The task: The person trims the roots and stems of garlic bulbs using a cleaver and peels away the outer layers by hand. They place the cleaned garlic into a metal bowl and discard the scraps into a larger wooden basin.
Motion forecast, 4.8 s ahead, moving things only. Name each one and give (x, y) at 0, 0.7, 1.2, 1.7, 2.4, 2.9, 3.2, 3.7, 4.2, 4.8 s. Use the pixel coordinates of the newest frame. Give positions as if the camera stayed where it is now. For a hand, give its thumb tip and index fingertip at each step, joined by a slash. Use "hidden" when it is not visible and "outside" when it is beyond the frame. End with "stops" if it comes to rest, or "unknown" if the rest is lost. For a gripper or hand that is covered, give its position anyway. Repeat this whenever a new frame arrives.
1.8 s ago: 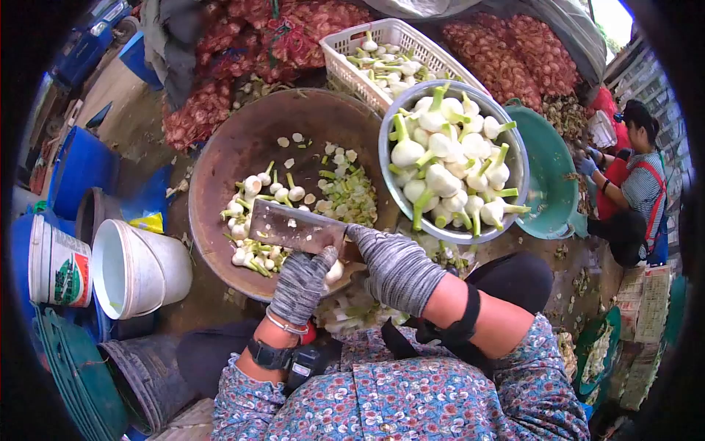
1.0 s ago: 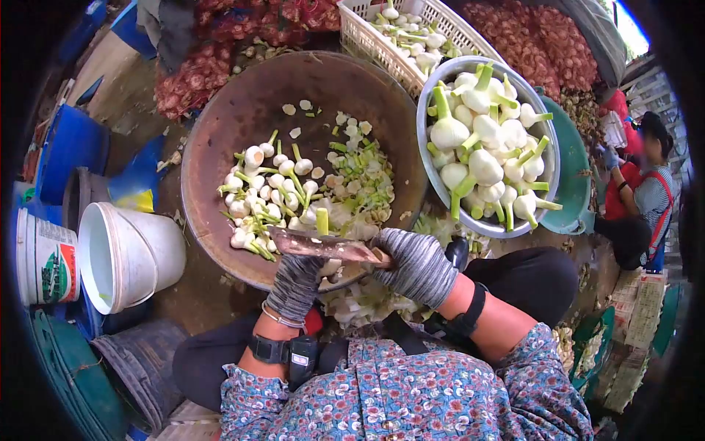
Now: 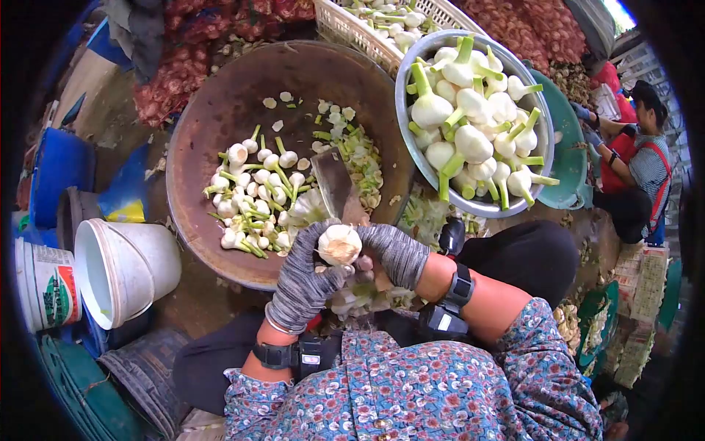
cleaver with wooden handle: (335, 185) (307, 281) (315, 273) (349, 196) (339, 182) (305, 207) (329, 168) (306, 206) (371, 155) (298, 225)
garlic bulb with green stem: (339, 244) (319, 246) (320, 244) (324, 253) (339, 248) (331, 245) (336, 246) (335, 245) (325, 245) (333, 260)
left hand: (349, 272)/(327, 225) (334, 262)/(311, 225) (340, 264)/(319, 233) (349, 269)/(318, 234) (358, 266)/(339, 222) (347, 258)/(329, 220) (353, 263)/(333, 225) (346, 257)/(330, 222) (343, 268)/(318, 221) (348, 270)/(334, 230)
right hand: (347, 230)/(345, 245) (371, 272)/(367, 263) (371, 267)/(365, 256) (379, 233)/(379, 217) (365, 236)/(371, 226) (355, 247)/(360, 227) (363, 229)/(372, 217) (359, 247)/(362, 224) (380, 212)/(389, 200) (362, 248)/(366, 225)

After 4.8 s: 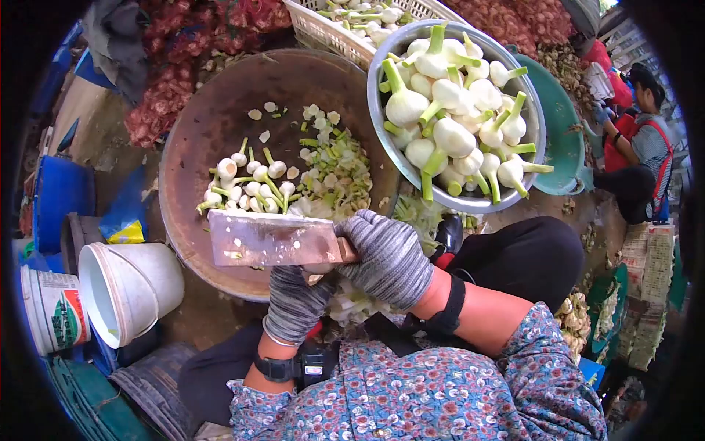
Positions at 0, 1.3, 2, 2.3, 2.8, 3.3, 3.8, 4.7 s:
cleaver with wooden handle: (275, 239) (291, 212) (331, 169) (296, 209) (307, 182) (327, 134) (313, 186) (337, 203)
garlic bulb with green stem: (317, 270) (312, 253) (323, 267) (320, 268) (297, 273) (277, 292) hidden hidden
left hand: (334, 279)/(315, 241) (328, 268)/(307, 232) (335, 287)/(315, 237) (335, 287)/(317, 246) (323, 290)/(300, 247) (268, 295)/(261, 262) unknown
right hand: (342, 258)/(343, 234) (340, 252)/(343, 226) (337, 243)/(338, 237) (328, 265)/(332, 245) (315, 269)/(326, 252) (337, 198)/(334, 191) (330, 231)/(330, 221) (364, 248)/(377, 233)

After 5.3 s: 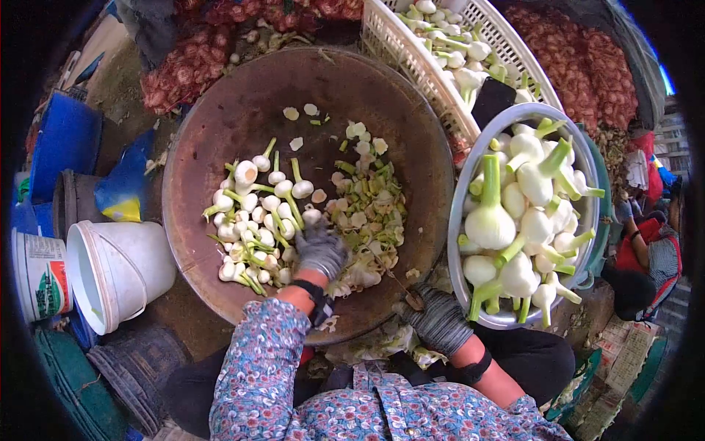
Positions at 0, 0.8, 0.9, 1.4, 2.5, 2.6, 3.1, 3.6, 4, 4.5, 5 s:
cleaver with wooden handle: (397, 282) (379, 264) (378, 260) (383, 260) (335, 375) (342, 349) (350, 342) (346, 326) (403, 298) (369, 301) (347, 313)
garlic bulb with green stem: (312, 217) (329, 235) (334, 240) (355, 261) (347, 345) (346, 346) (302, 337) (327, 333) (323, 363) (345, 347) (355, 353)
left hand: (343, 252)/(336, 231) (348, 244)/(337, 220) (344, 243)/(336, 225) (365, 280)/(360, 249) (356, 369)/(347, 339) (359, 373)/(354, 348) (333, 346)/(316, 323) (312, 316)/(330, 320) (335, 378)/(337, 340) (359, 362)/(341, 334) (362, 361)/(356, 342)
right hand: (395, 309)/(408, 297) (396, 306)/(408, 291) (396, 307)/(407, 291) (393, 309)/(404, 295) (398, 372)/(395, 361) (404, 348)/(402, 336) (390, 366)/(395, 349) (382, 359)/(383, 339) (394, 322)/(403, 306) (386, 361)/(392, 342) (379, 360)/(389, 341)

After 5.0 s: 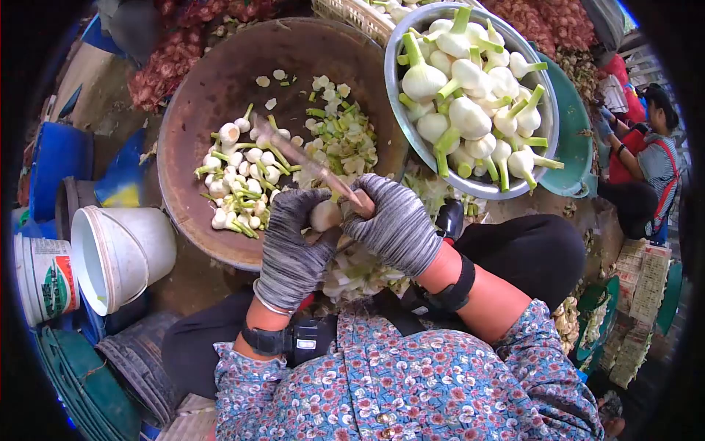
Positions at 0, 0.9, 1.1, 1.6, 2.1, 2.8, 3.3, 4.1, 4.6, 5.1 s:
cleaver with wooden handle: (306, 162) (327, 139) (356, 128) (282, 202) (327, 141) (344, 138) (369, 134) (351, 147) (337, 139) (344, 134)
garlic bulb with green stem: (325, 215) (322, 217) (319, 219) (322, 221) (326, 222) (330, 225) (304, 211) (270, 191) (307, 207) (312, 206)
left hand: (335, 228)/(322, 198) (337, 232)/(324, 198) (332, 232)/(320, 201) (319, 234)/(316, 203) (329, 239)/(325, 201) (336, 248)/(332, 211) (321, 228)/(313, 191) (268, 199)/(274, 175) (313, 212)/(312, 195) (313, 215)/(312, 193)
right hand: (348, 216)/(355, 194) (339, 214)/(347, 203) (355, 197)/(360, 193) (344, 227)/(342, 202) (343, 213)/(353, 198) (346, 211)/(355, 197) (340, 205)/(341, 214) (351, 217)/(359, 205) (326, 223)/(336, 212) (335, 215)/(345, 196)

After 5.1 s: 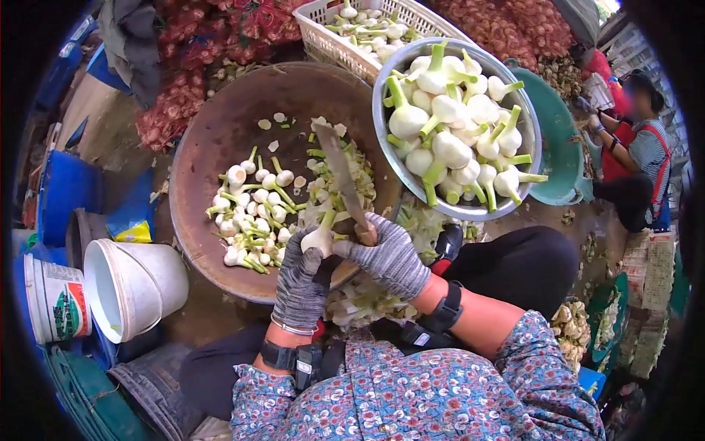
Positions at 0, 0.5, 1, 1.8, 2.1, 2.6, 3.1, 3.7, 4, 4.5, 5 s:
cleaver with wooden handle: (340, 176) (308, 214) (297, 243) (353, 182) (373, 194) (351, 181) (367, 202) (290, 266) (293, 274) (327, 225) (300, 274)
garlic bulb with green stem: (317, 241) (299, 230) (310, 235) (332, 246) (462, 154) (469, 170) stops
garlic bulb with green stem: (284, 178) (284, 178) (284, 178) (284, 178) (284, 178) (279, 167) (293, 180) (296, 235) (301, 244) (306, 255) (272, 245)
left hand: (318, 248)/(317, 230) (292, 238)/(304, 225) (328, 265)/(323, 235) (366, 245)/(360, 202) (346, 139)/(340, 108) (289, 176)/(291, 162) (305, 188)/(292, 174) (311, 256)/(290, 220) (320, 267)/(295, 235) (329, 266)/(307, 235) (303, 267)/(285, 244)
right hand: (338, 248)/(345, 231) (331, 275)/(331, 265) (355, 247)/(344, 225) (360, 233)/(367, 219) (369, 222)/(377, 218) (360, 217)/(373, 216) (362, 214)/(368, 206) (349, 262)/(344, 251) (352, 267)/(350, 260) (373, 241)/(369, 236) (346, 276)/(341, 258)

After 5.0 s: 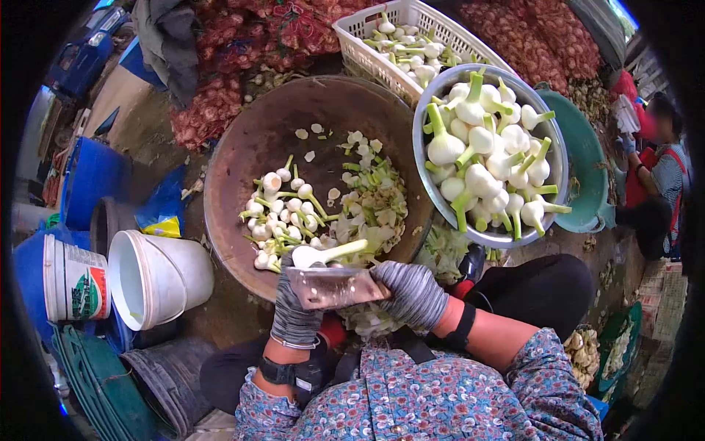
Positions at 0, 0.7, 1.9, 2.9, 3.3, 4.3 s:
cleaver with wooden handle: (334, 287) hidden (329, 247) (322, 251) (358, 207) (365, 211)
garlic bulb with green stem: (308, 257) (337, 286) (358, 276) (345, 278) (355, 282) (363, 272)
left hand: (337, 281)/(321, 257) (323, 280)/(359, 275) (367, 284)/(358, 251) (361, 291)/(352, 256) (369, 302)/(355, 261) (373, 287)/(360, 250)
right hand: (377, 292)/(374, 276) (404, 266)/(407, 255) (379, 272)/(382, 252) (365, 277)/(370, 259) (366, 267)/(375, 262) (373, 268)/(383, 256)

